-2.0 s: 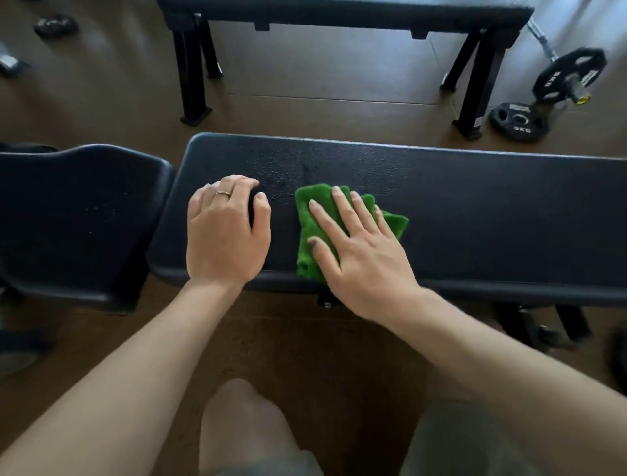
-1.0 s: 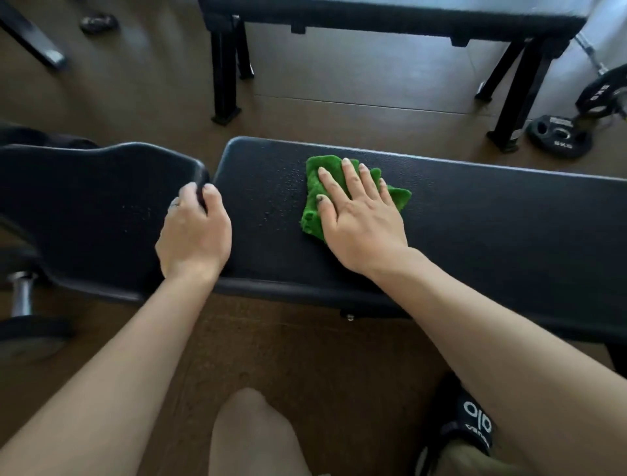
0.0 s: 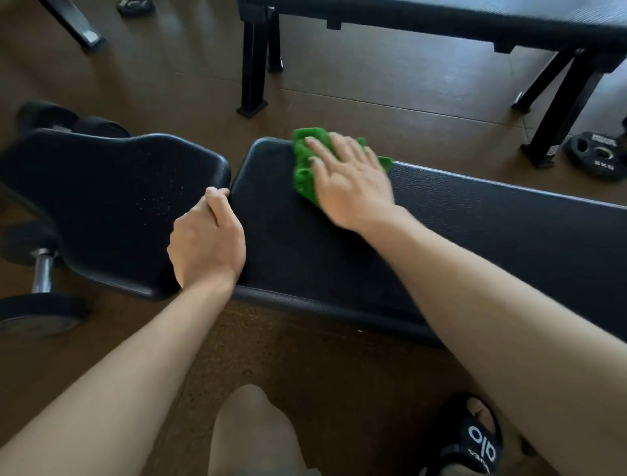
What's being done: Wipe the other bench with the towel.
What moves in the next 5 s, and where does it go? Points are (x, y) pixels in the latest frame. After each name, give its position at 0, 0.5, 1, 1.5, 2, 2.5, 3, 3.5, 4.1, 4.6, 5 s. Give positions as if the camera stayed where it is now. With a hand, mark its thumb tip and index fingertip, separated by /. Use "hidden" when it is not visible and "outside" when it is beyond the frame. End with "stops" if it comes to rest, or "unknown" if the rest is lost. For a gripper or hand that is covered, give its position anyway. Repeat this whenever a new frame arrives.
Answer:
green towel: (333, 165) (308, 165) (274, 151) (280, 254) (265, 237) (327, 273) (315, 279) (223, 241) (121, 170) (85, 147) (87, 146)
left hand: (202, 188)/(229, 185) (197, 188)/(229, 186) (198, 187)/(228, 193) (162, 206)/(199, 213) (183, 190)/(215, 198) (205, 213)/(230, 198) (189, 213)/(223, 199) (108, 252)/(136, 230) (9, 237)/(2, 240) (10, 189)/outside (15, 188)/outside
right hand: (316, 158)/(313, 136) (298, 163)/(295, 137) (242, 150)/(251, 131) (262, 273)/(247, 234) (234, 254)/(234, 216) (293, 301)/(294, 250) (298, 311)/(282, 258) (179, 272)/(186, 249) (116, 137)/(114, 145) (60, 158)/(60, 126) (61, 156)/(61, 126)

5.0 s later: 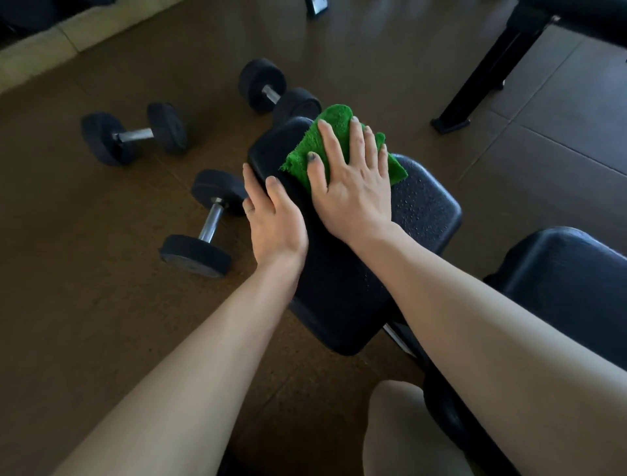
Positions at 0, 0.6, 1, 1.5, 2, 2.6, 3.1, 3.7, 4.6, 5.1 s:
green towel: (340, 152) (313, 254) (314, 176) (294, 145) (332, 166) (361, 162) (376, 171) (397, 204) (399, 249) (409, 248)
left hand: (266, 178)/(243, 163) (261, 123)/(274, 123) (262, 126)/(278, 125) (247, 114)/(281, 134) (282, 98)/(298, 120) (277, 108)/(296, 116) (278, 109)/(296, 116) (279, 107)/(297, 118) (278, 110)/(295, 129) (277, 109)/(295, 128)
right hand: (315, 157)/(325, 122) (277, 261)/(303, 219) (286, 169)/(308, 141) (269, 132)/(281, 107) (315, 154)/(330, 129) (351, 144)/(365, 123) (365, 159)/(380, 136) (386, 192)/(409, 172) (394, 249)/(425, 238) (411, 247)/(440, 238)

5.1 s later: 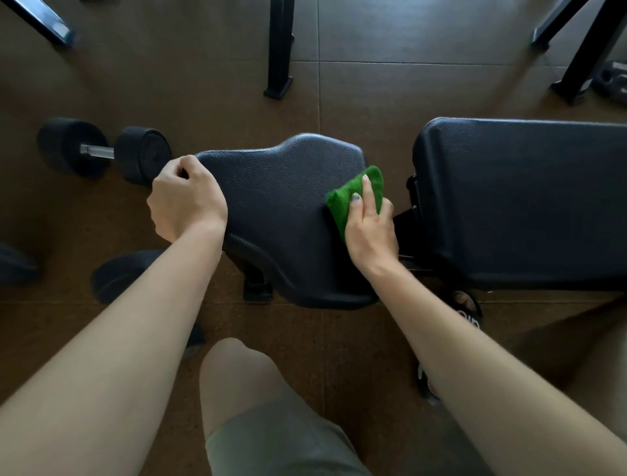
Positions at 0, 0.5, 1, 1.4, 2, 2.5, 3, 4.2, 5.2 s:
green towel: (355, 198) (278, 256) (338, 284) (337, 247) (309, 154) (294, 148) (363, 252) (294, 259) (306, 179)
left hand: (176, 158)/(199, 165) (177, 160)/(197, 166) (179, 159)/(200, 164) (178, 159)/(200, 165) (174, 160)/(191, 156) (177, 162)/(193, 155) (178, 160)/(195, 154) (179, 163)/(192, 160) (179, 158)/(187, 157)
right hand: (359, 196)/(368, 177) (251, 277)/(247, 235) (332, 296)/(340, 256) (314, 257)/(340, 218) (286, 148)/(309, 130) (282, 141)/(280, 127) (362, 245)/(380, 225) (279, 287)/(279, 239) (334, 149)/(302, 145)

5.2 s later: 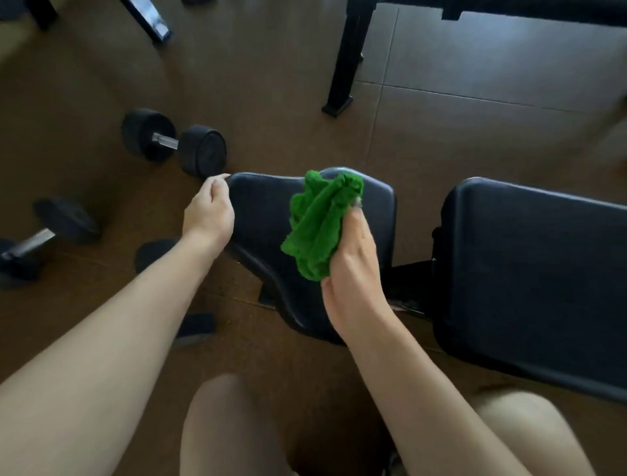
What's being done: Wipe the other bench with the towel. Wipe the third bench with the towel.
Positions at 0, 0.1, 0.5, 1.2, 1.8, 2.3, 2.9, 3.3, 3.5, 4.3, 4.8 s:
green towel: (319, 222) (303, 201) outside hidden hidden outside outside outside outside outside outside
left hand: (217, 177)/(227, 173) (218, 170)/(220, 175) outside unknown
right hand: (351, 200)/(322, 190) (338, 169)/(288, 177) outside unknown

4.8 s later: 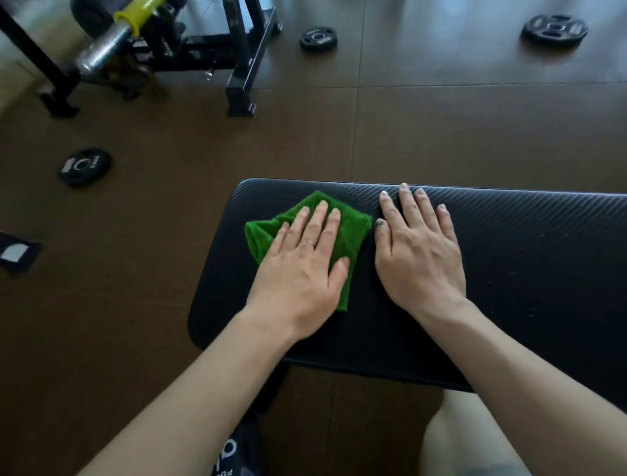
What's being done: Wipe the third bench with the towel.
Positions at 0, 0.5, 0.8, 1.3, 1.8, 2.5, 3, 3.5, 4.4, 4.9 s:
green towel: (312, 243) (306, 217) (311, 246) (286, 260) (260, 293) (231, 238) (295, 323) (354, 231) (404, 293) (403, 294)
left hand: (345, 252)/(333, 202) (341, 220)/(322, 182) (341, 245)/(330, 201) (318, 257)/(305, 214) (294, 291)/(274, 245) (221, 235)/(205, 228) (332, 337)/(312, 299) (386, 238)/(373, 199) (440, 315)/(439, 260) (433, 325)/(441, 272)
right hand: (384, 220)/(390, 189) (386, 219)/(390, 188) (384, 213)/(387, 186) (386, 217)/(391, 189) (386, 216)/(389, 188) (388, 215)/(391, 188) (387, 216)/(389, 190) (461, 242)/(464, 206) (492, 233)/(485, 214) (525, 237)/(519, 226)

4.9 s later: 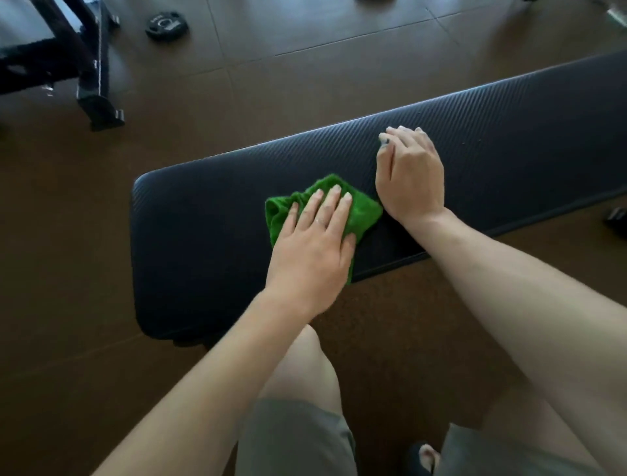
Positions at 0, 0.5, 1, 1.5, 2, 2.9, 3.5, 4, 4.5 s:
green towel: (321, 220) (351, 215) (400, 194) (417, 166) (408, 157) (378, 129) (448, 191) (464, 202) (406, 235)
left hand: (350, 232)/(343, 192) (382, 237)/(377, 196) (428, 204)/(424, 166) (446, 174)/(441, 139) (431, 163)/(434, 131) (401, 141)/(393, 114) (473, 213)/(476, 176) (486, 230)/(490, 188) (395, 263)/(430, 224)
right hand: (389, 143)/(387, 139) (433, 179)/(429, 166) (488, 169)/(485, 151) (494, 171)/(487, 157) (494, 171)/(486, 155) (494, 174)/(487, 157) (553, 162)/(528, 154) (549, 170)/(542, 151) (541, 168)/(538, 150)

